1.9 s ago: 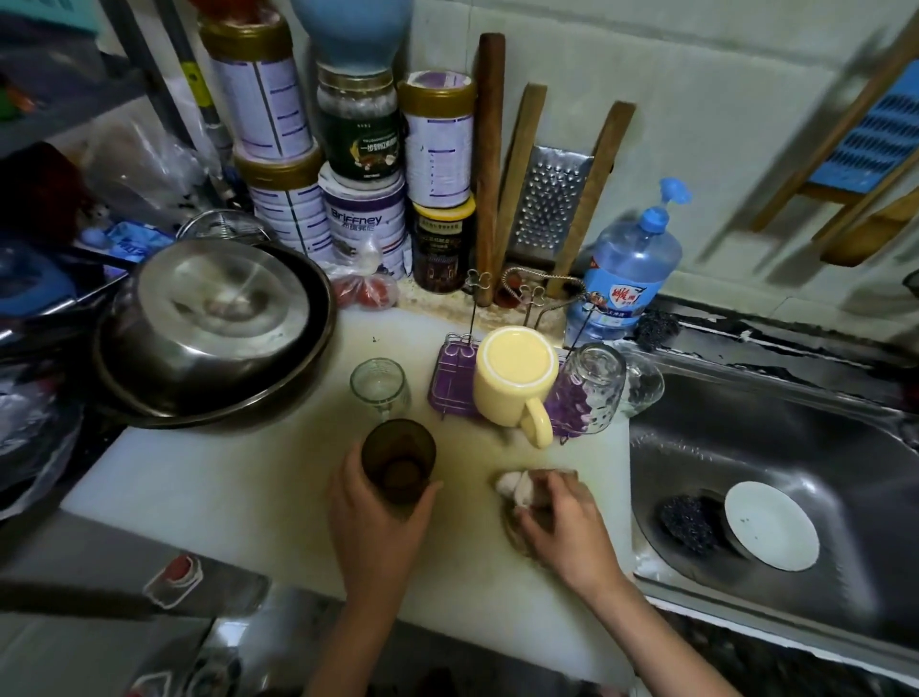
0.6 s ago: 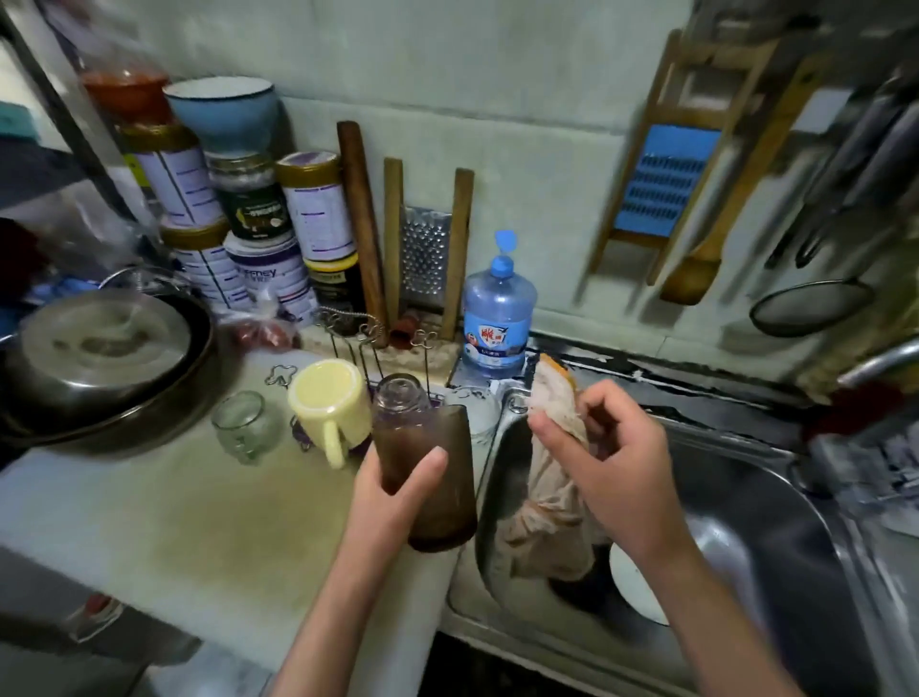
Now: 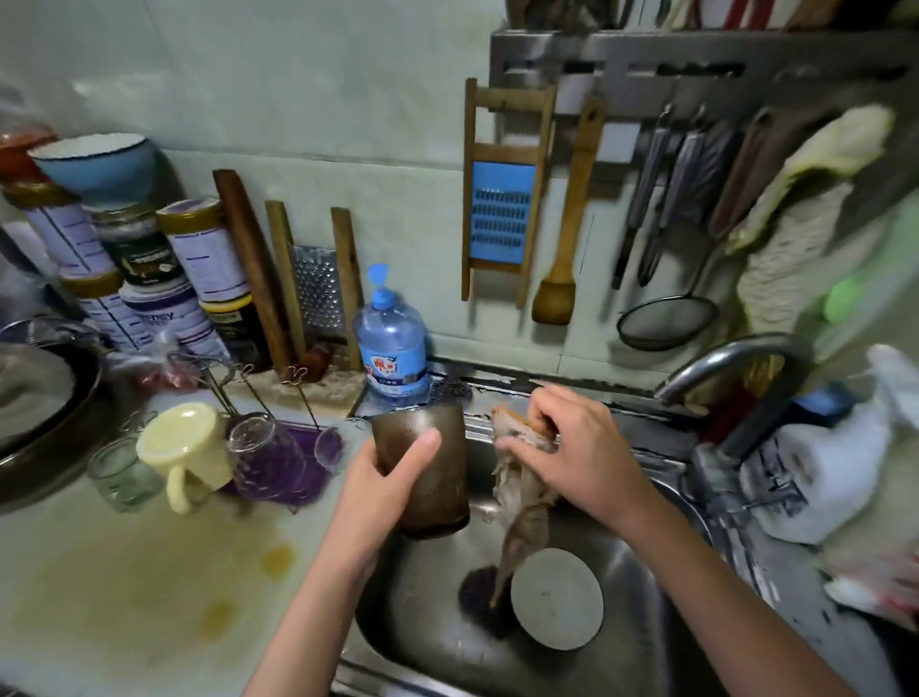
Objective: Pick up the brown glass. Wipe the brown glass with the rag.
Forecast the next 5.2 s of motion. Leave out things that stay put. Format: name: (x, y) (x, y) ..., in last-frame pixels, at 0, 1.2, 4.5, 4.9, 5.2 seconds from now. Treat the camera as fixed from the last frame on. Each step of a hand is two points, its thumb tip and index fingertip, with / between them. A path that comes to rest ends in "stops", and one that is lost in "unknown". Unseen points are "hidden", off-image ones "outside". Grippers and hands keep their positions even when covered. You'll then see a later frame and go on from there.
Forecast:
brown glass tumbler: (425, 470) (374, 380) hidden (415, 368) (404, 354)
beige rag with orange trim: (521, 496) (393, 394) hidden (451, 406) (444, 406)
left hand: (434, 436)/(433, 430) (390, 325)/(408, 337) unknown
right hand: (497, 440)/(545, 436) (408, 361)/(399, 318) unknown

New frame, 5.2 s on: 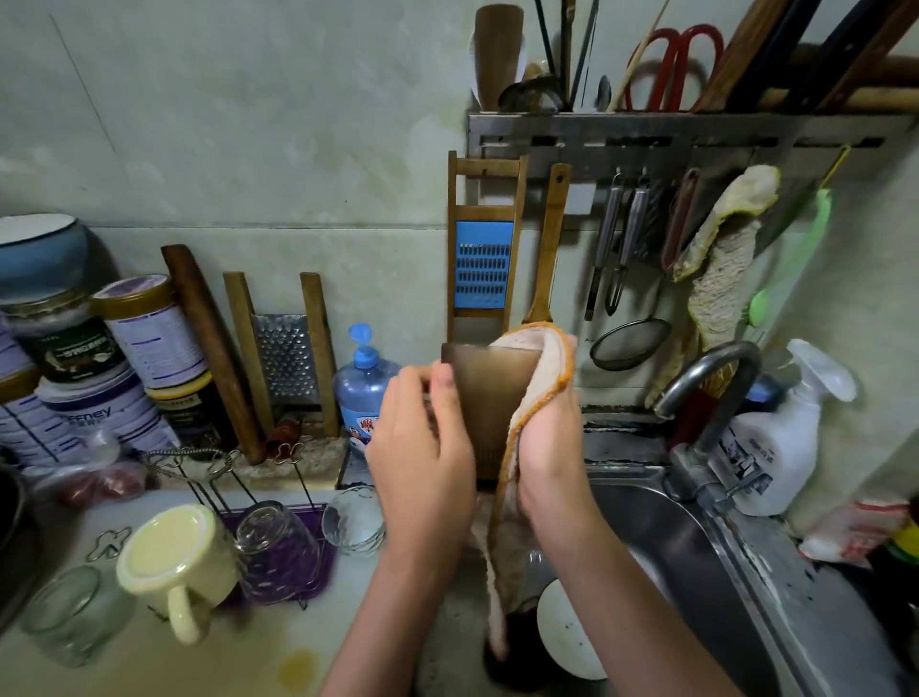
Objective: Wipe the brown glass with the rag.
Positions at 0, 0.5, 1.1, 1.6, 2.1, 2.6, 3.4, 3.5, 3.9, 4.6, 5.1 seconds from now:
brown glass tumbler: (485, 410) (485, 429) (475, 418) (467, 405) (459, 394) (452, 383) (488, 417) (480, 416) (464, 400) (464, 392) (451, 383)
beige rag with orange trim: (511, 453) (532, 463) (518, 430) (447, 418) (474, 424) (472, 461) (541, 432) (512, 472) (504, 453) (505, 435) (480, 458)
left hand: (446, 368)/(453, 390) (508, 392)/(503, 378) (484, 364)/(514, 370) (446, 368)/(494, 362) (462, 374)/(495, 358) (467, 363)/(494, 367) (498, 366)/(503, 367) (495, 334)/(497, 358) (503, 359)/(476, 359) (506, 350)/(505, 358) (485, 345)/(507, 370)
right hand: (553, 326)/(493, 339) (512, 341)/(494, 355) (501, 322)/(471, 325) (459, 382)/(447, 318) (461, 363)/(445, 299) (487, 360)/(496, 321) (518, 333)/(482, 364) (518, 335)/(461, 364) (515, 334)/(480, 336) (526, 343)/(521, 295) (497, 391)/(515, 342)

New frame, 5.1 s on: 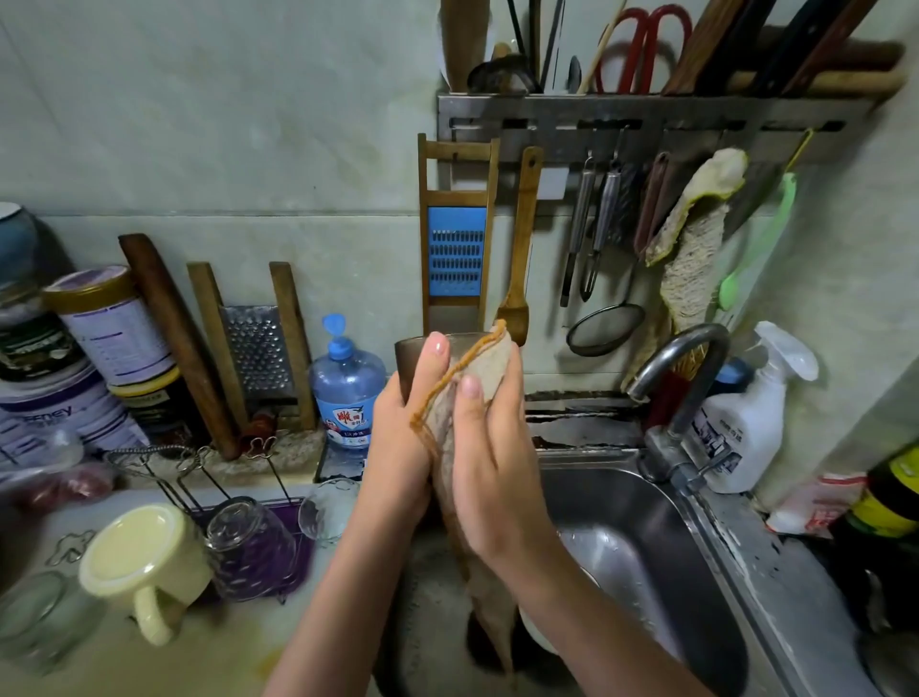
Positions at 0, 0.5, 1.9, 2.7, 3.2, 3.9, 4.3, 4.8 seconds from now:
brown glass tumbler: (421, 371) (479, 419) (459, 380) (420, 385) (461, 422) (479, 418) (468, 409) (478, 379)
beige rag with orange trim: (451, 446) (499, 488) (483, 482) (489, 492) (464, 349) (530, 370) (501, 433) (518, 402)
left hand: (453, 331)/(479, 356) (463, 350)/(458, 373) (484, 375)/(450, 350) (442, 363)/(394, 355) (470, 370)/(457, 356) (485, 380)/(482, 364) (469, 359)/(478, 371) (498, 359)/(479, 351)
right hand: (465, 377)/(485, 327) (522, 350)/(477, 366) (497, 402)/(455, 391) (512, 392)/(464, 404) (478, 324)/(454, 295) (511, 333)/(467, 341) (506, 349)/(455, 364) (536, 341)/(491, 360)

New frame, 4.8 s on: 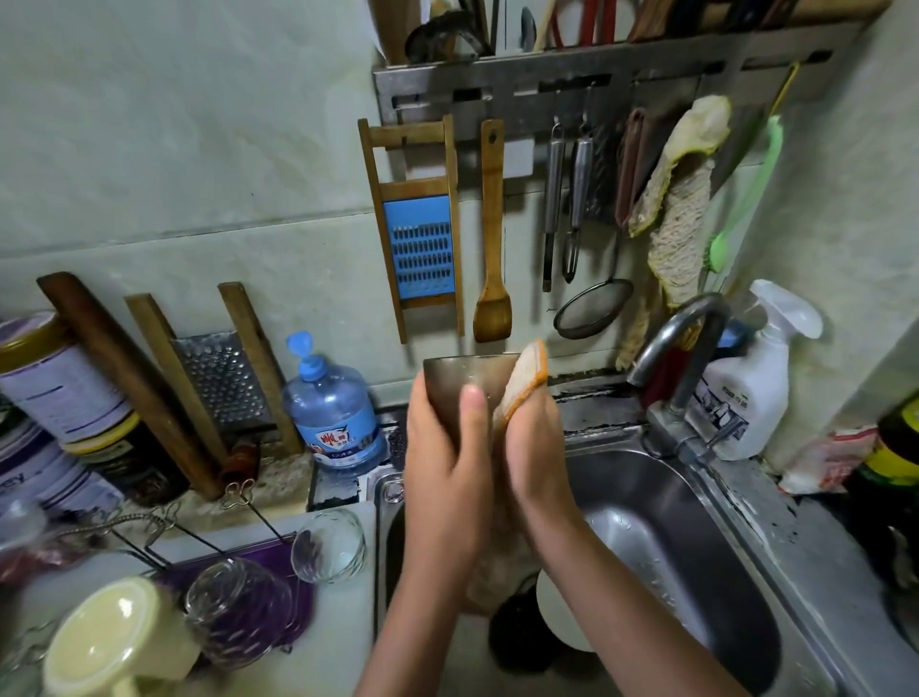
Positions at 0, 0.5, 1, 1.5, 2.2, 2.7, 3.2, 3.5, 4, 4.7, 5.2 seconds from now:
brown glass tumbler: (462, 402) (476, 423) (492, 446) (481, 460) (463, 470) (433, 456) (450, 450) (453, 468) (450, 483) (455, 483) (474, 472)
beige rag with orange trim: (511, 417) (532, 460) (519, 376) (522, 485) (505, 518) (476, 480) (504, 504) (522, 411) (476, 537) (498, 509) (516, 492)
left hand: (481, 381)/(460, 367) (521, 420)/(490, 379) (535, 485)/(502, 396) (530, 512)/(479, 413) (515, 501)/(474, 407) (501, 488)/(444, 389) (518, 481)/(457, 404) (503, 496)/(455, 414) (496, 542)/(467, 423) (430, 441)/(449, 440) (422, 412)/(457, 446)
right hand: (522, 348)/(475, 370) (502, 317)/(454, 355) (516, 336)/(472, 356) (452, 361)/(402, 357) (423, 381)/(399, 333) (469, 398)/(429, 395) (510, 410)/(484, 395) (537, 343)/(484, 331) (439, 531)/(479, 500) (464, 529)/(463, 521) (474, 534)/(462, 511)

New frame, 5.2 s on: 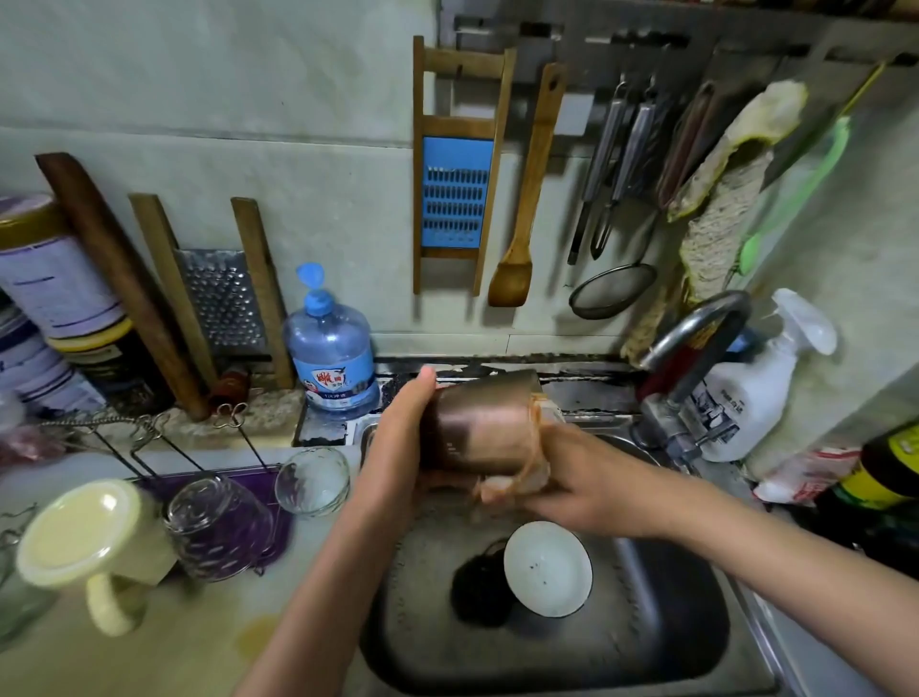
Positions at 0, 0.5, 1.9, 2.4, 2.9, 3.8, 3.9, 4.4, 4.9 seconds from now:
brown glass tumbler: (482, 427) (462, 420) (466, 373) (478, 409) (471, 424) (483, 427) (480, 416) (476, 393) (475, 424)
beige rag with orange trim: (523, 453) (499, 449) (480, 451) (496, 463) (472, 492) (486, 513) (476, 515) (476, 471) (491, 526)
left hand: (438, 360)/(469, 399) (421, 373)/(448, 382) (430, 352)/(442, 331) (430, 352)/(446, 374) (418, 356)/(435, 384) (424, 349)/(450, 373) (420, 345)/(445, 368) (394, 347)/(426, 364) (409, 370)/(431, 385)
right hand: (476, 486)/(465, 463) (461, 449)/(462, 447) (473, 407)/(467, 423) (464, 473)/(472, 501) (459, 504)/(410, 463) (459, 504)/(417, 455) (443, 493)/(397, 423) (476, 430)/(458, 415) (473, 491)/(492, 500)

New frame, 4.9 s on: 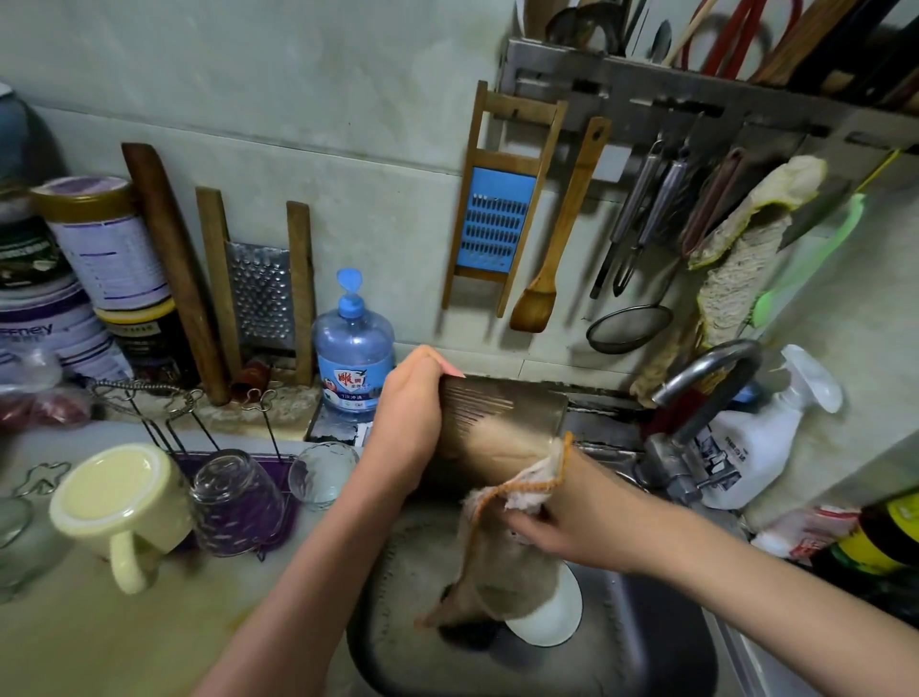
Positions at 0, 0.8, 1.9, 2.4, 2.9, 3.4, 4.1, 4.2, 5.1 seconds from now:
brown glass tumbler: (497, 430) (510, 419) (471, 345) (478, 352) (486, 377) (505, 408) (495, 394) (483, 376) (492, 370)
beige rag with orange trim: (505, 525) (487, 511) (520, 374) (518, 382) (521, 466) (560, 465) (542, 462) (515, 460) (525, 404)
left hand: (440, 373)/(462, 388) (454, 353)/(471, 376) (492, 305)/(518, 344) (477, 310)/(481, 334) (460, 302)/(487, 341) (551, 380)/(549, 390) (499, 338)/(541, 355) (482, 324)/(526, 345) (510, 332)/(531, 347)
right hand: (492, 490)/(507, 501) (486, 471)/(467, 452) (473, 371)/(484, 313) (469, 369)/(438, 399) (570, 288)/(527, 291) (623, 278)/(545, 316) (559, 287)/(513, 282) (536, 330)/(492, 302) (542, 326)/(515, 305)

